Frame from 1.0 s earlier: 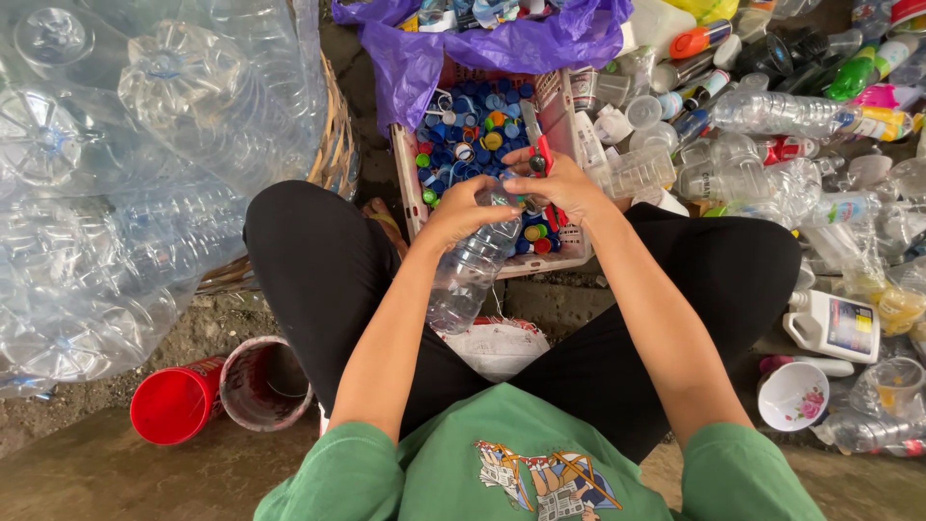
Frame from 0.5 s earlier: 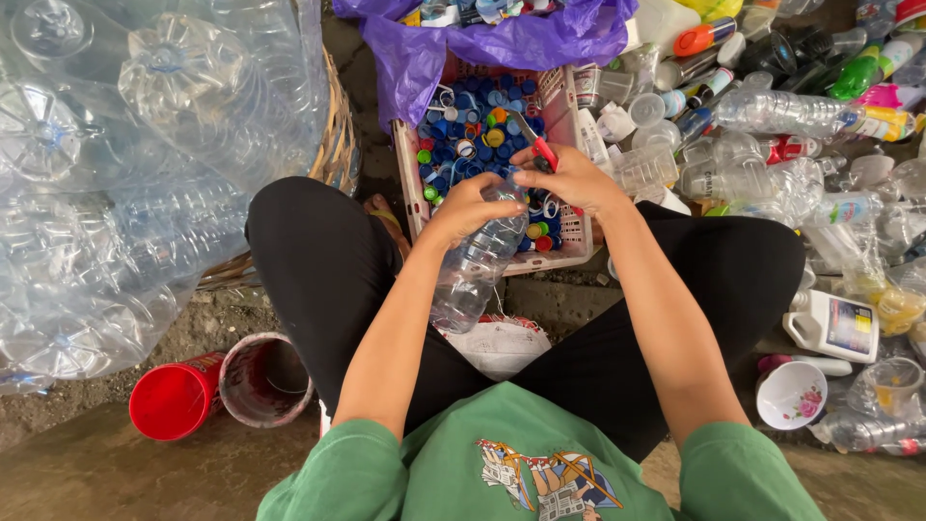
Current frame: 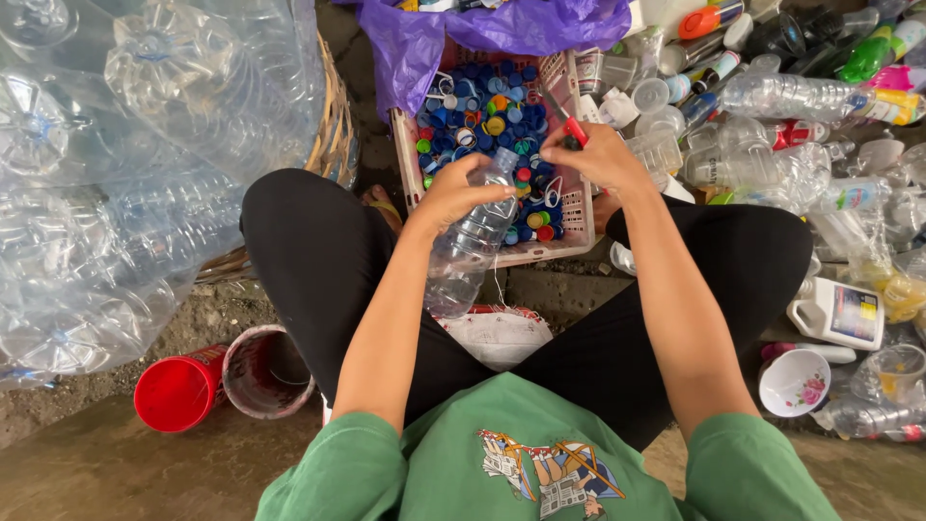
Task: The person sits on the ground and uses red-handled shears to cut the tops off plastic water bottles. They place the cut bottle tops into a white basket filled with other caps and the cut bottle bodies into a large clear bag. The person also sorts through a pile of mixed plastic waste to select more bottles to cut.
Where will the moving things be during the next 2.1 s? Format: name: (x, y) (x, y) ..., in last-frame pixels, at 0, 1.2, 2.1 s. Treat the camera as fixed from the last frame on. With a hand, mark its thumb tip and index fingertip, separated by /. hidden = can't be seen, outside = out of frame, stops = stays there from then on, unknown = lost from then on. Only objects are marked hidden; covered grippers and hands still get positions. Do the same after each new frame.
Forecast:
clear plastic water bottle: (472, 236) (466, 165) (467, 170)
red-handled cutter: (572, 127) (504, 183) (492, 177)
left hand: (513, 193)/(499, 170) (438, 160)/(416, 167) (429, 163)/(420, 164)
right hand: (538, 160)/(545, 146) (503, 195)/(516, 185) (494, 184)/(506, 171)

